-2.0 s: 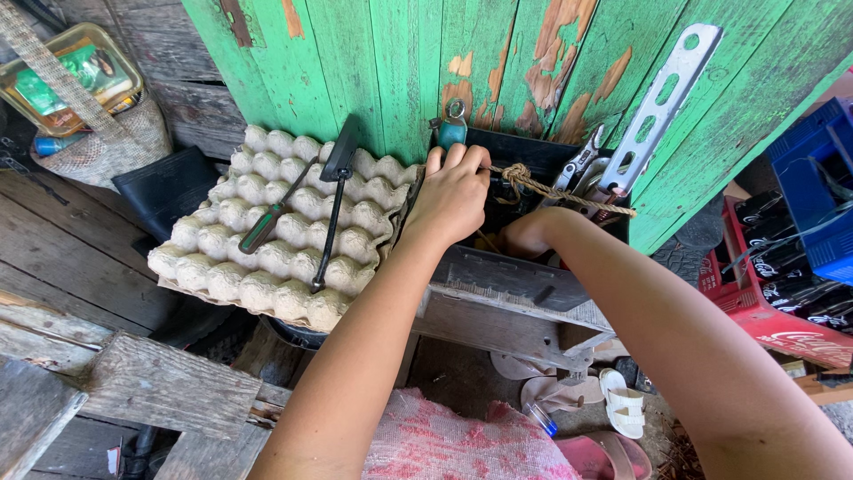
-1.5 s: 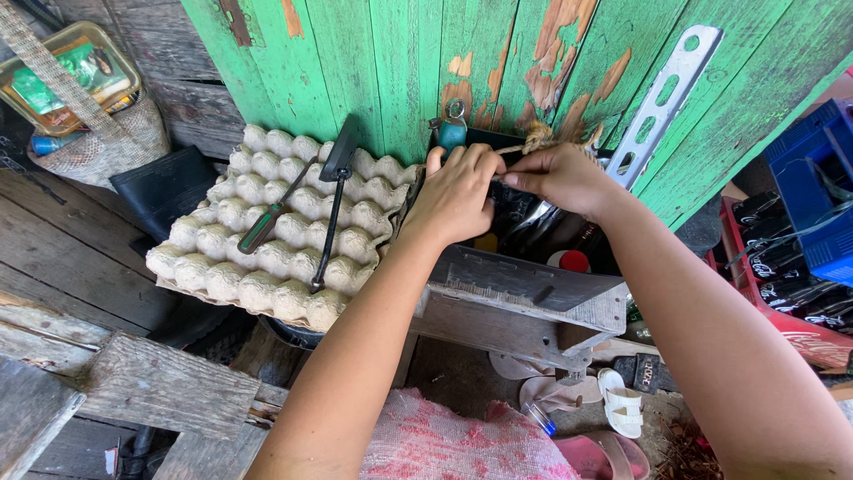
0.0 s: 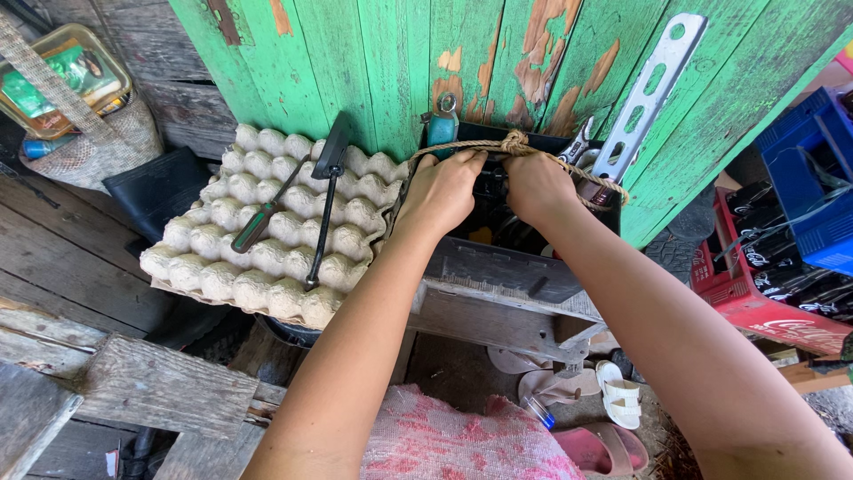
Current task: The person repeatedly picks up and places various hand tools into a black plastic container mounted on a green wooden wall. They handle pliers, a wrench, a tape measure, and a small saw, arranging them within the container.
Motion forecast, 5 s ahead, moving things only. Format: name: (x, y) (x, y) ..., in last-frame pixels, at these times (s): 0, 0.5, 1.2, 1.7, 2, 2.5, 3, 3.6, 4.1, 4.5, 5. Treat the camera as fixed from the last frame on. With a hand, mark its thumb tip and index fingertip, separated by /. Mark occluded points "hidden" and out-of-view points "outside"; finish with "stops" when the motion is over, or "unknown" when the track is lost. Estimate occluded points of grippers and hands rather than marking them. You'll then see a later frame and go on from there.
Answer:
knotted rope handle: (514, 141) (514, 141) (514, 141) (517, 163) (557, 204) (516, 193) stops
left hand: (458, 185)/(480, 154) (461, 183)/(479, 150) (463, 184)/(484, 147) (497, 194)/(499, 181) (559, 192)/(547, 178) (556, 177)/(554, 163) (546, 168)/(545, 156) (562, 173)/(564, 133) (586, 169)/(576, 154) (597, 176)/(588, 152) (551, 250)/(532, 232)
right hand: (517, 192)/(514, 178) (490, 179)/(492, 158) (506, 178)/(497, 170) (567, 169)/(563, 169) (648, 130)/(684, 108) (630, 149)/(640, 151) (641, 150)/(648, 152) (635, 162)/(653, 160) (618, 183)/(614, 170) (619, 183)/(618, 171) (600, 225)/(591, 215)

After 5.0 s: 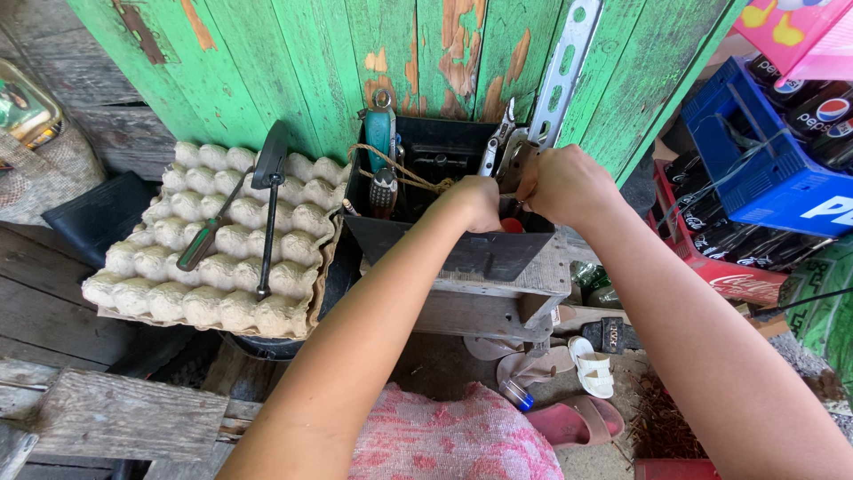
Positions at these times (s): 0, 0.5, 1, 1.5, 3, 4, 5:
knotted rope handle: (445, 187) (445, 187) (412, 185) (387, 182) (478, 193) (436, 182) (415, 187)
flag-patterned screwdriver: (382, 192) (382, 192) (377, 200) hidden (372, 176) (381, 181) (361, 175)
green-handled screwdriver: (209, 232) (209, 232) (209, 232) (209, 232) (209, 232) (209, 232) (225, 197)
left hand: (497, 236)/(478, 221) (524, 227)/(508, 219) (384, 182)/(395, 163) (363, 183)/(371, 163) (358, 174)/(355, 135) (373, 179)/(377, 145) (223, 202)/(234, 184)
right hand: (530, 207)/(521, 198) (524, 198)/(513, 188) (422, 188)/(417, 181) (380, 198)/(383, 175) (379, 177)/(380, 143) (451, 175)/(440, 168) (267, 219)/(249, 192)

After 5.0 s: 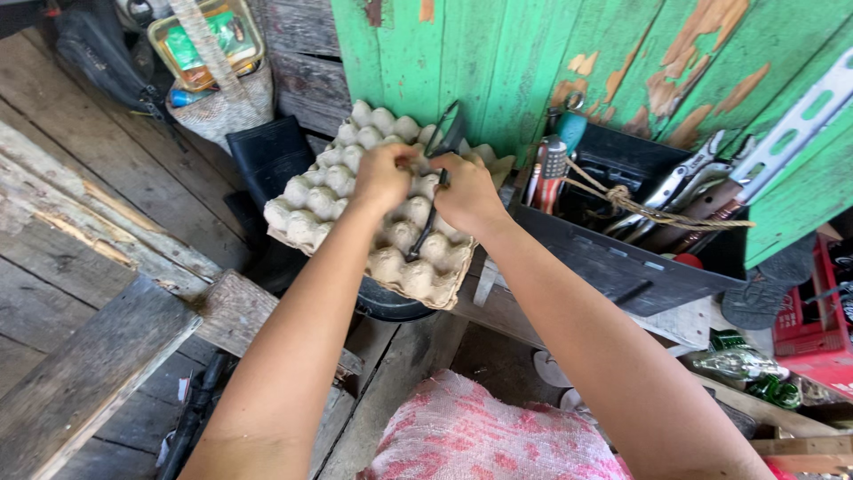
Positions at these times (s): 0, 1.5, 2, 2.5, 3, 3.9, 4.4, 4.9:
flag-patterned screwdriver: (550, 171) (550, 171) (557, 159) (566, 164) (562, 163) (566, 166) stops
black side mirror with stem: (444, 160) (426, 139) (414, 162) stops
green-handled screwdriver: (407, 160) (374, 191) stops
left hand: (403, 163)/(415, 150) (441, 167)/(431, 129) (547, 179)/(554, 133) (548, 192)/(549, 127) stops
right hand: (443, 189)/(434, 160) (452, 172)/(452, 151) (622, 169)/(613, 149) (621, 190)/(627, 161) (617, 162)/(627, 153) (603, 174)/(611, 161) (621, 186)/(609, 161) (600, 186)/(613, 168)

